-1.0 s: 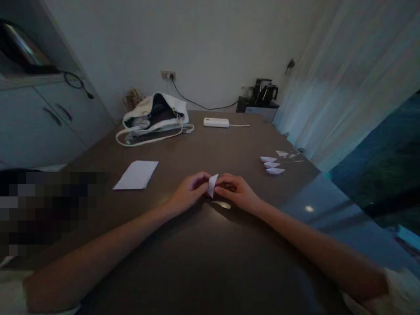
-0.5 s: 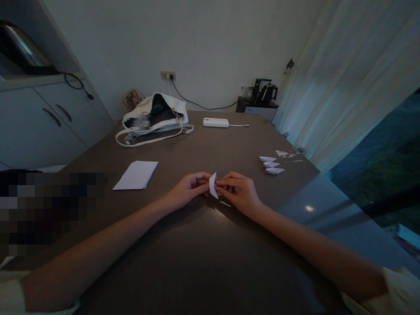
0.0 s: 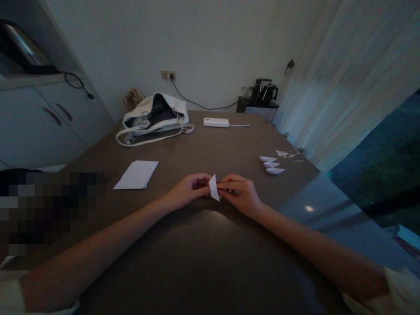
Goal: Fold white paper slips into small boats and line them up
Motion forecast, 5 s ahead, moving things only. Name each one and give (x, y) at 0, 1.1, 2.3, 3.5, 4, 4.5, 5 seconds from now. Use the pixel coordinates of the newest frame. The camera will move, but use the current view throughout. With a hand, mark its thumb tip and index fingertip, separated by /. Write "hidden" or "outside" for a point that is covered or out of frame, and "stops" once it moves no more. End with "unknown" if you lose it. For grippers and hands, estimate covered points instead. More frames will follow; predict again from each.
left hand: (215, 191)/(218, 186) (216, 190)/(215, 190) (216, 193)/(211, 191) (214, 196)/(214, 188) (213, 185)/(215, 181) (216, 188)/(217, 185) (215, 186)/(214, 188)
right hand: (218, 191)/(212, 190) (217, 189)/(216, 188) (216, 192)/(213, 190) (215, 195)/(213, 193) (217, 189)/(215, 185) (219, 186)/(222, 180) (216, 183)/(216, 177)

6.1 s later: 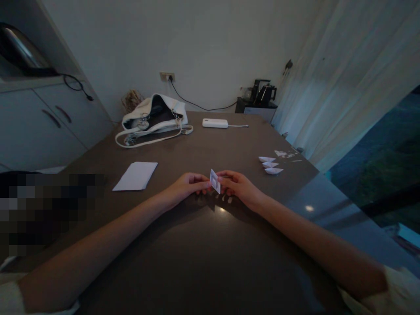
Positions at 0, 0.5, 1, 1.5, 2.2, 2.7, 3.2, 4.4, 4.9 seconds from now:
white paper boat: (215, 182) (215, 181) (215, 186) (215, 194) (248, 165) (280, 175) (278, 175) stops
left hand: (212, 184)/(211, 189) (211, 186)/(213, 190) (213, 188)/(212, 194) (212, 193)/(212, 200) (211, 179)/(208, 193) (213, 182)/(208, 195) stops
right hand: (216, 179)/(214, 178) (217, 179)/(214, 176) (218, 178)/(214, 179) (218, 184)/(215, 186) (254, 156)/(255, 161) (288, 169)/(289, 173) (286, 171)/(286, 175) (284, 171)/(279, 168) (284, 168)/(280, 168)

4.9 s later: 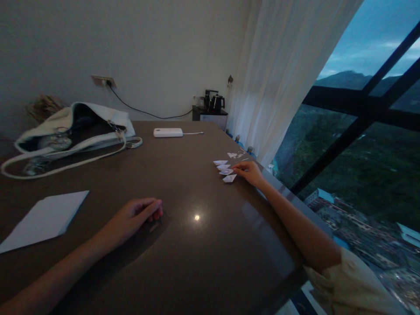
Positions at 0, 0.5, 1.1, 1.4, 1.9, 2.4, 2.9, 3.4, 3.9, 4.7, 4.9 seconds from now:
white paper slip: hidden hidden hidden hidden hidden hidden hidden (43, 219) (42, 220) (143, 219) (155, 212)
left hand: (162, 202)/(159, 218) (162, 202)/(159, 218) (162, 202)/(159, 218) (162, 203)/(159, 218) (163, 202)/(159, 217) (162, 202)/(159, 219) (158, 206)/(157, 215) (17, 258)/(54, 215) (28, 237)/(48, 223) (144, 205)/(153, 199) (143, 198)/(149, 194)
right hand: (233, 170)/(231, 169) (234, 169)/(232, 169) (234, 180)/(233, 176) (235, 178)/(234, 177) (234, 179)/(233, 176) (234, 170)/(233, 171) (186, 207)/(180, 212) (170, 204)/(165, 209) (171, 204)/(165, 209) (155, 221)/(162, 219) (163, 205)/(170, 205)

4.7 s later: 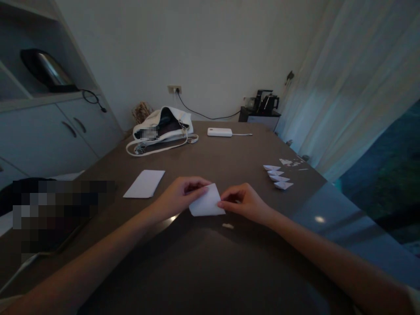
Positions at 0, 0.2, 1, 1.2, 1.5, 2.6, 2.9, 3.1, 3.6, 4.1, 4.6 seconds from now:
white paper slip: (207, 201) (214, 199) (220, 205) stops
left hand: (210, 190)/(214, 187) (208, 184)/(210, 183) (204, 200)/(209, 202) (203, 201)/(208, 204) (203, 201)/(208, 205) (210, 205)/(212, 206) (210, 206)/(212, 207) (211, 206)/(211, 207) (211, 206)/(210, 206) (209, 208)/(223, 200) (205, 202)/(201, 206)
right hand: (217, 206)/(219, 206) (221, 195)/(225, 196) (234, 197)/(228, 197) (234, 198)/(228, 200) (234, 203)/(226, 208) (236, 204)/(225, 209) (235, 203)/(226, 209) (229, 205)/(216, 201) (229, 203)/(225, 203) (233, 203)/(231, 203) (228, 207)/(232, 205)

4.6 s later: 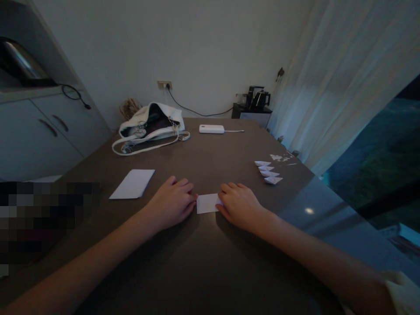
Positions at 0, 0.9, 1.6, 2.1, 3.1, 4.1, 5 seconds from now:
left hand: (195, 201)/(191, 204) (198, 211)/(194, 204) (198, 204)/(197, 198) (201, 200)/(196, 198) (205, 197)/(202, 197) (205, 201)/(208, 198) (204, 198)/(205, 198)
right hand: (218, 204)/(222, 201) (222, 201)/(221, 203) (224, 206)/(220, 205) (216, 191)/(218, 195) (209, 197)/(212, 204) (207, 200)/(208, 201) (210, 195)/(212, 198)

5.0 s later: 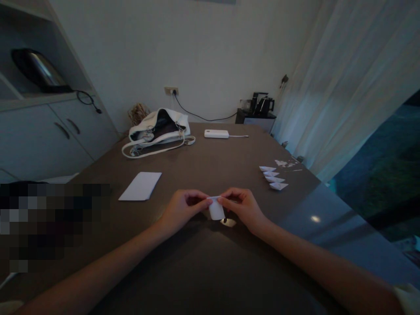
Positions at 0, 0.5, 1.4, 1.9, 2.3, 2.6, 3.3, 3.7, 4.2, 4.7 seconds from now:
white paper slip: (216, 208) (216, 209) (216, 206) (216, 206) (215, 206) (216, 206) (217, 203) (218, 199) (218, 200) (216, 205)
left hand: (212, 202)/(212, 202) (211, 201)/(208, 207) (211, 198)/(209, 202) (210, 200)/(210, 208) (212, 205)/(208, 212) (212, 206)/(208, 213) (212, 208)/(209, 213) (212, 204)/(210, 210) (213, 207)/(209, 213) (212, 199)/(208, 215)
right hand: (217, 199)/(219, 201) (216, 200)/(218, 202) (219, 198)/(220, 199) (219, 198)/(221, 200) (218, 198)/(220, 200) (219, 198)/(220, 200) (220, 196)/(221, 198) (223, 192)/(223, 195) (222, 193)/(223, 195) (221, 197)/(221, 198)

